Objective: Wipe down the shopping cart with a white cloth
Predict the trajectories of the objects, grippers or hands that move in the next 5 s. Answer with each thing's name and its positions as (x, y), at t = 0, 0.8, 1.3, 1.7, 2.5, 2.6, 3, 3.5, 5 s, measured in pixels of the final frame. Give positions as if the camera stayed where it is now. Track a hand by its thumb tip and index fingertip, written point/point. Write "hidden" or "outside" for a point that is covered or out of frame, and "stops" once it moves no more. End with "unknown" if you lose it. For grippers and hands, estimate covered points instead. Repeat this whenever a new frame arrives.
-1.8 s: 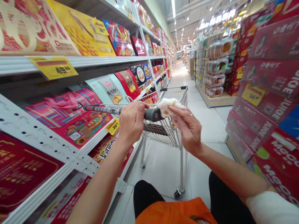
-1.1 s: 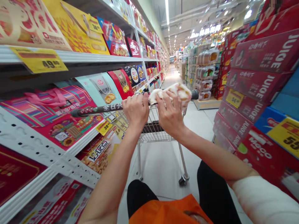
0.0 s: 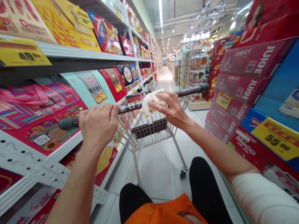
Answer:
metal shopping cart: (147, 121) (146, 120) (148, 120) (149, 119) (151, 117) (150, 118) (147, 121) (146, 121) (136, 128)
white cloth: (152, 101) (165, 99) (183, 90) (162, 98) (162, 96) (173, 93) (143, 103) (174, 93) (109, 121)
left hand: (118, 107)/(117, 116) (115, 109)/(117, 117) (122, 109)/(122, 115) (130, 110)/(127, 114) (133, 110)/(129, 114) (132, 111)/(129, 115) (140, 108)/(137, 111) (84, 114)/(101, 121) unknown
right hand: (162, 107)/(148, 104) (164, 104)/(156, 87) (178, 96)/(175, 88) (162, 105)/(152, 100) (166, 103)/(159, 90) (177, 98)/(173, 84) (147, 110)/(136, 102) (177, 98)/(169, 89) (109, 124)/(106, 120)

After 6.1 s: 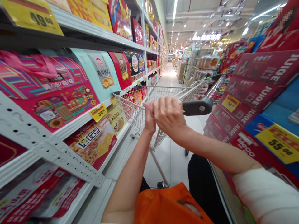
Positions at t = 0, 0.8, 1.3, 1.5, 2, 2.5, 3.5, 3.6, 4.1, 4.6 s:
metal shopping cart: (164, 117) (160, 117) (168, 112) (170, 113) (170, 113) (168, 112) (166, 112) (167, 113) (167, 115) (165, 116)
white cloth: hidden (165, 117) (147, 122) (156, 117) (172, 110) (142, 105) hidden hidden (160, 93) (151, 92)
right hand: (157, 106)/(157, 104) (156, 131)/(149, 124) (150, 138)/(144, 135) (158, 135)/(152, 132) (174, 122)/(165, 117) (144, 113)/(135, 106) (161, 94)/(155, 90) (159, 93)/(154, 89) (160, 92)/(154, 89) (154, 90)/(150, 86)

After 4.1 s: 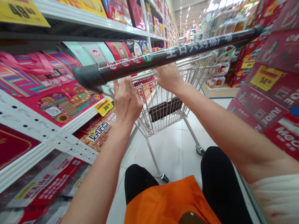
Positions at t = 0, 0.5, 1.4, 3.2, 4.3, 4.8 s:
metal shopping cart: (163, 101) (160, 101) (156, 99) (154, 98) (154, 96) (157, 96)
white cloth: (156, 73) (144, 74) (123, 76) (186, 64) (132, 82) (126, 82)
left hand: (136, 93)/(136, 76) (133, 95)/(133, 72) (123, 91)/(121, 72) (118, 93)/(126, 79) (128, 95)/(125, 81) (129, 95)/(126, 86)
right hand: (154, 73)/(147, 70) (146, 71)/(141, 67) (128, 80)/(122, 74) (188, 69)/(184, 56) (139, 89)/(130, 84) (129, 89)/(123, 83)

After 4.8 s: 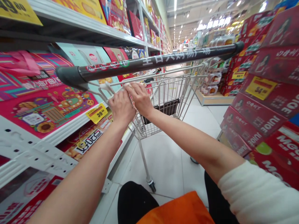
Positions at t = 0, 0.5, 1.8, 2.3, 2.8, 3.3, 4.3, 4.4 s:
metal shopping cart: (160, 103) (161, 102) (161, 100) (160, 100) (162, 99) (162, 99) (165, 98) (163, 99)
white cloth: (127, 87) (148, 83) (192, 77) (176, 80) (195, 75) (190, 74) (189, 79) (187, 79)
left hand: (130, 102)/(127, 92) (133, 102)/(127, 88) (135, 106)/(128, 88) (135, 106)/(129, 88) (135, 106)/(128, 88) (135, 105)/(128, 87) (166, 94)/(167, 77) (164, 92)/(165, 78)
right hand: (130, 95)/(123, 88) (150, 92)/(139, 85) (188, 81)/(185, 82) (180, 86)/(172, 80) (193, 82)/(187, 74) (191, 83)/(184, 78) (189, 82)/(185, 79) (189, 88)/(184, 84)

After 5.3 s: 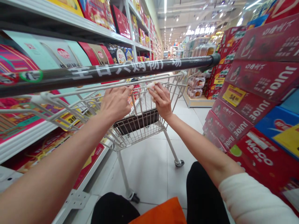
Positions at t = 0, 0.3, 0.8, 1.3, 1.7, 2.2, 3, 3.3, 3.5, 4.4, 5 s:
white cloth: (152, 87) (153, 100) (147, 102) (139, 110) (138, 116) (134, 112) (129, 114) (119, 103) (125, 118) (115, 127) (121, 138)
left hand: (128, 102)/(133, 88) (123, 105)/(129, 90) (122, 106)/(128, 90) (110, 112)/(118, 93) (112, 113)/(119, 94) (117, 114)/(125, 95) (104, 115)/(113, 97) (104, 116)/(114, 98) (101, 118)/(113, 98) (97, 121)/(106, 101) (101, 125)/(110, 104)
right hand: (155, 97)/(148, 91) (155, 106)/(148, 101) (149, 108)/(142, 103) (141, 117)/(134, 113) (139, 118)/(134, 117) (135, 116)/(129, 114) (130, 118)/(125, 117) (125, 115)/(117, 112) (125, 122)/(121, 121) (113, 133)/(109, 132) (118, 145)/(115, 145)

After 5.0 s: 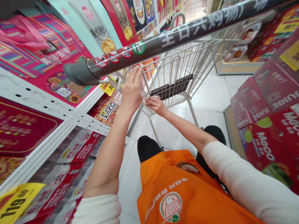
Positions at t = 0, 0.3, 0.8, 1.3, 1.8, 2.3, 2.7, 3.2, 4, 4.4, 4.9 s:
metal shopping cart: (166, 76) (167, 80) (166, 79) (164, 77) (161, 78) (160, 78) (160, 79) (160, 77) (160, 76) stops
white cloth: (148, 101) (144, 91) (148, 93) (139, 100) (145, 104) (150, 101) (153, 100) (158, 97) (168, 91) (173, 87) (177, 84)
left hand: (138, 88)/(143, 67) (142, 90)/(145, 71) (138, 90)/(140, 72) (134, 93)/(137, 76) (141, 105)/(140, 93) (145, 99)/(145, 95) (146, 99)/(145, 94) (159, 97)/(154, 89) (166, 95)/(161, 86) (167, 94)/(159, 87) (174, 92)/(170, 81)
right hand: (147, 106)/(144, 106) (143, 103)/(139, 102) (143, 104)/(137, 102) (136, 109)/(130, 109) (148, 109)/(143, 108) (152, 107)/(148, 106) (154, 105)/(152, 104) (159, 103)/(156, 102) (168, 97)/(166, 95) (172, 92)/(169, 90) (176, 90)/(174, 87)

